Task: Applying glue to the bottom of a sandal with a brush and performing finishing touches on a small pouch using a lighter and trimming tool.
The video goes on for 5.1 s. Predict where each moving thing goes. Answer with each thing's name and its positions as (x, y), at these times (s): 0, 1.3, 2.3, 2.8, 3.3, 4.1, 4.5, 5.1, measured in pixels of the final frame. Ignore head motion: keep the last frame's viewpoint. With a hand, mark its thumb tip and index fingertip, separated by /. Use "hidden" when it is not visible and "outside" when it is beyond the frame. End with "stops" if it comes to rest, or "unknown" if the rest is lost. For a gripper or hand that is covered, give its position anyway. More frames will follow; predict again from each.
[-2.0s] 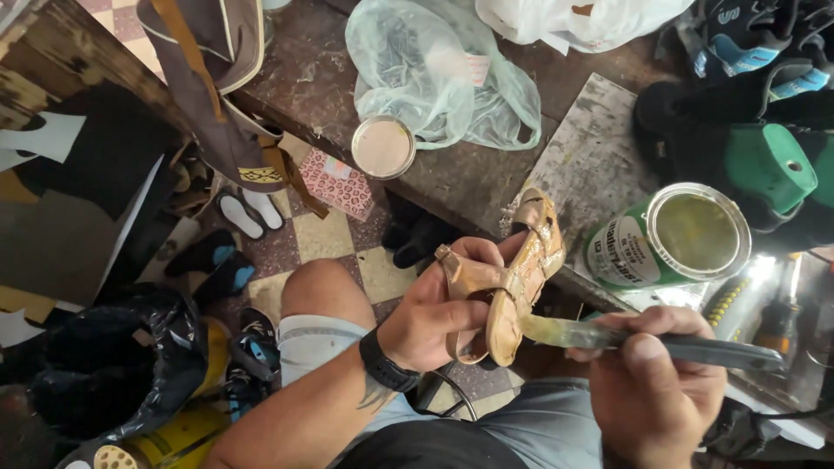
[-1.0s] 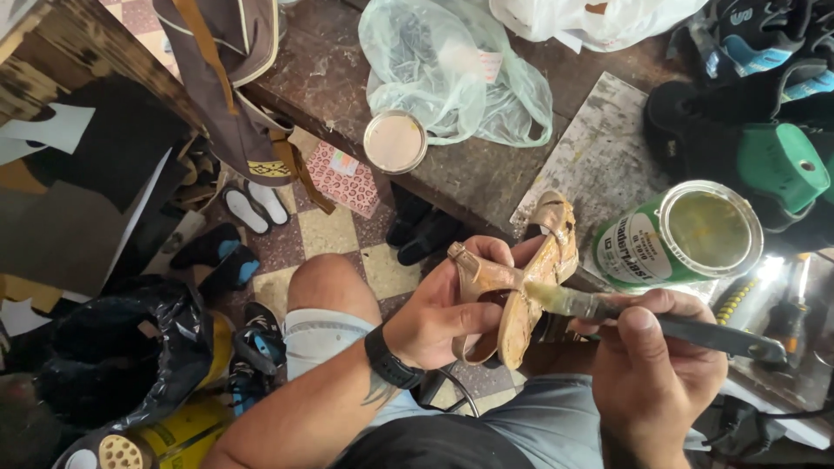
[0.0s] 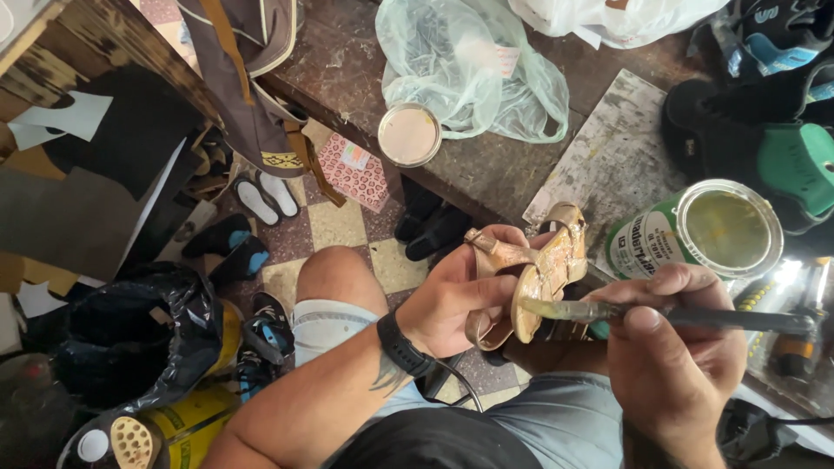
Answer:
tan and gold sandal: (541, 271) (540, 259) (519, 273) (552, 279) (527, 291) (501, 302) (497, 300) (518, 298)
black-handled glue brush: (665, 317) (654, 352) (667, 241) (702, 234) (665, 254) (713, 220) outside outside
left hand: (515, 283)/(525, 247) (491, 275)/(510, 237) (430, 318)/(452, 253) (455, 249)/(468, 257) (518, 239)/(560, 239) (495, 301)/(510, 258) (493, 284)/(508, 265) (511, 295)/(510, 266)
right hand: (644, 318)/(658, 287) (623, 319)/(631, 319) (557, 286)/(665, 228) (572, 302)/(706, 223) (585, 323)/(649, 246) (721, 230)/(709, 217) outside outside

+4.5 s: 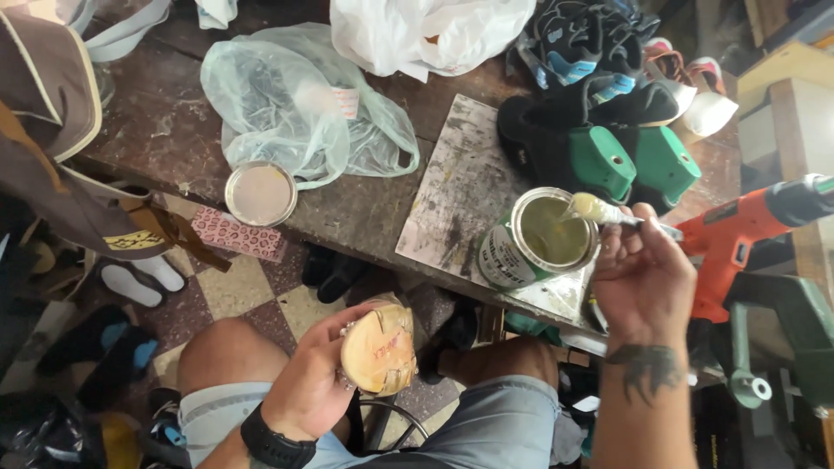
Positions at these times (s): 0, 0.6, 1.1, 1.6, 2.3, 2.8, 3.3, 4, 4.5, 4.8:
tan and gold sandal: (379, 347) (393, 341) (379, 342) (377, 347) (386, 344) (397, 352) (398, 346) (399, 344) (394, 349) (377, 348)
black-handled glue brush: (632, 221) (653, 222) (502, 380) (510, 334) (490, 373) (498, 344) (486, 367) (483, 365) (492, 359) (497, 402)
left hand: (368, 333)/(385, 306) (383, 342)/(382, 310) (385, 355)/(367, 308) (381, 361)/(368, 313) (386, 348)/(374, 310) (391, 336)/(381, 316) (386, 330)/(384, 318) (386, 330)/(390, 324) (376, 338)/(386, 317) (355, 356)/(362, 308)
right hand: (648, 223)/(642, 219) (640, 233)/(646, 232) (486, 385)/(487, 364) (492, 325)/(496, 321) (471, 383)/(493, 350) (470, 351)/(499, 313) (452, 379)/(480, 312) (445, 385)/(468, 315) (452, 361)/(469, 345) (459, 384)/(462, 371)

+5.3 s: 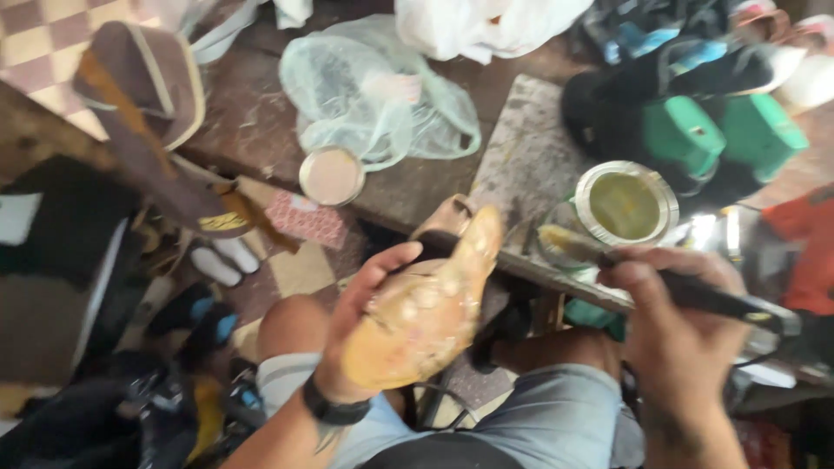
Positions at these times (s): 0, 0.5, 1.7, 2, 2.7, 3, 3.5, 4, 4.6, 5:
tan and gold sandal: (427, 306) (445, 300) (482, 255) (480, 259) (486, 274) (486, 280) (485, 295) (490, 304) (481, 305) (479, 295)
black-handled glue brush: (667, 281) (619, 198) (704, 248) (612, 307) (621, 287) (626, 254) (639, 245) (653, 241) (642, 258) (632, 267)
left hand: (391, 325)/(414, 255) (389, 278)/(434, 253) (493, 307)/(479, 230) (491, 310)/(478, 236) (490, 338)/(492, 273) (486, 351)/(491, 300) (474, 371)/(496, 306) (466, 384)/(494, 308) (461, 379)/(487, 301) (459, 366)/(488, 293)
right hand: (631, 260)/(632, 260) (618, 210)/(611, 197) (680, 239)/(689, 257) (588, 314)/(589, 295) (596, 283)/(600, 272) (597, 257)/(605, 252) (602, 245)/(610, 239) (609, 227)/(620, 228) (598, 260)/(611, 242) (601, 277)/(600, 256)

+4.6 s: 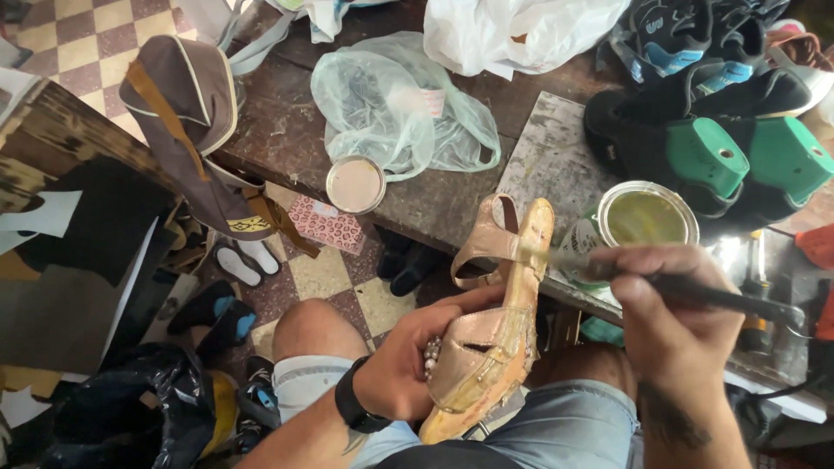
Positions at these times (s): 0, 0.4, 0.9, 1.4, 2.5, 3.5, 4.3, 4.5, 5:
tan and gold sandal: (499, 323) (497, 312) (493, 289) (483, 285) (485, 251) (509, 294) (524, 325) stops
black-handled glue brush: (667, 284) (656, 292) (637, 336) (598, 391) (639, 219) (768, 225) (726, 299) (741, 293) (747, 282)
left hand: (476, 396)/(505, 318) (475, 383)/(507, 311) (488, 335)/(496, 259) (482, 334)/(482, 248) (484, 308)/(492, 240) (482, 359)/(518, 294) (453, 410)/(504, 359) (455, 415)/(502, 361) (452, 364)/(513, 370)
right hand: (621, 283)/(634, 265) (623, 301)/(622, 279) (606, 341)/(611, 318) (578, 360)/(562, 353) (640, 230)/(630, 217) (758, 225)/(773, 232) (697, 285)/(703, 272) (704, 270)/(716, 266) (723, 258)/(724, 264)

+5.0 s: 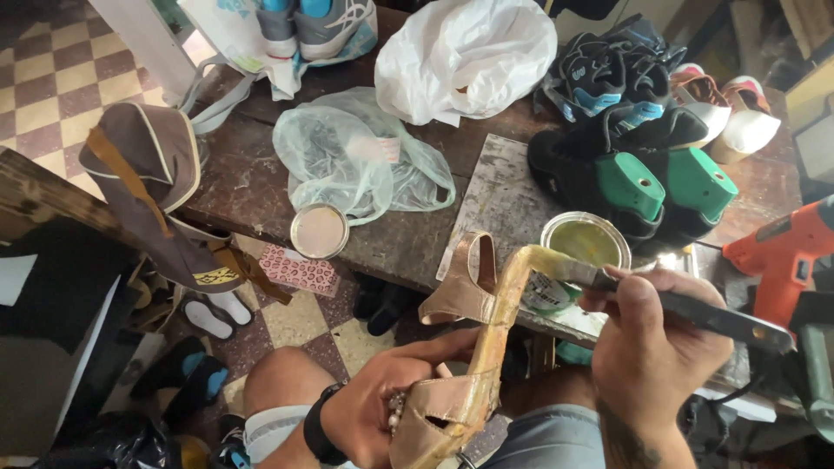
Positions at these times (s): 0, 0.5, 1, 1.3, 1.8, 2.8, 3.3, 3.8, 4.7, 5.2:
tan and gold sandal: (472, 362) (467, 365) (448, 359) (439, 352) (427, 336) (422, 287) (411, 302) (428, 311) (473, 338) (477, 346)
black-handled glue brush: (658, 301) (654, 312) (652, 308) (642, 312) (612, 311) (525, 396) (656, 268) (631, 234) (700, 253) (622, 314)
left hand: (398, 407)/(465, 406) (388, 391)/(462, 400) (412, 439)/(450, 386) (404, 415)/(446, 338) (406, 370)/(431, 320) (399, 330)/(422, 263) (408, 357)/(408, 259) (432, 377)/(410, 360) (466, 420)/(448, 392) (455, 437)/(476, 382)
right hand: (635, 281)/(640, 286) (621, 309)/(637, 286) (608, 317)/(616, 301) (588, 315)/(586, 297) (561, 330)/(557, 315) (488, 379)/(488, 359) (641, 266)/(617, 263) (618, 245)/(616, 234) (701, 248)/(695, 256) (593, 326)/(591, 303)

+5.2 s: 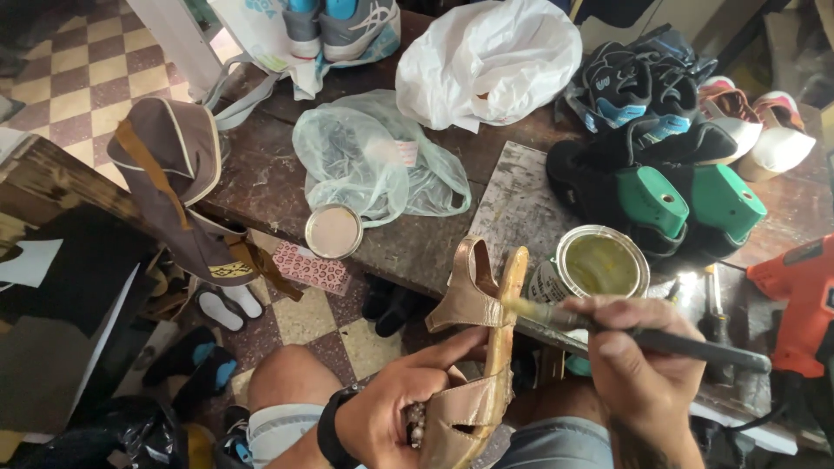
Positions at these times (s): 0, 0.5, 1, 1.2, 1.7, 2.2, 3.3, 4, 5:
tan and gold sandal: (485, 358) (483, 365) (477, 367) (474, 364) (420, 344) (414, 335) (432, 310) (435, 310) (437, 326)
black-handled glue brush: (639, 335) (645, 316) (638, 338) (641, 328) (654, 306) (638, 312) (547, 392) (538, 351) (539, 313)
left hand: (458, 451)/(483, 395) (452, 462)/(472, 411) (448, 461)/(453, 429) (439, 448)/(460, 387) (391, 335)/(435, 300) (349, 347)/(414, 306) (415, 342)/(428, 303) (432, 320)/(443, 288) (422, 310)/(450, 309)
right hand: (607, 346)/(606, 322) (618, 326)/(621, 306) (620, 328)/(618, 313) (616, 312)/(613, 307) (600, 294)/(600, 284) (572, 307)/(580, 301) (496, 371)/(493, 360) (483, 363)/(512, 313) (482, 351)/(471, 260)

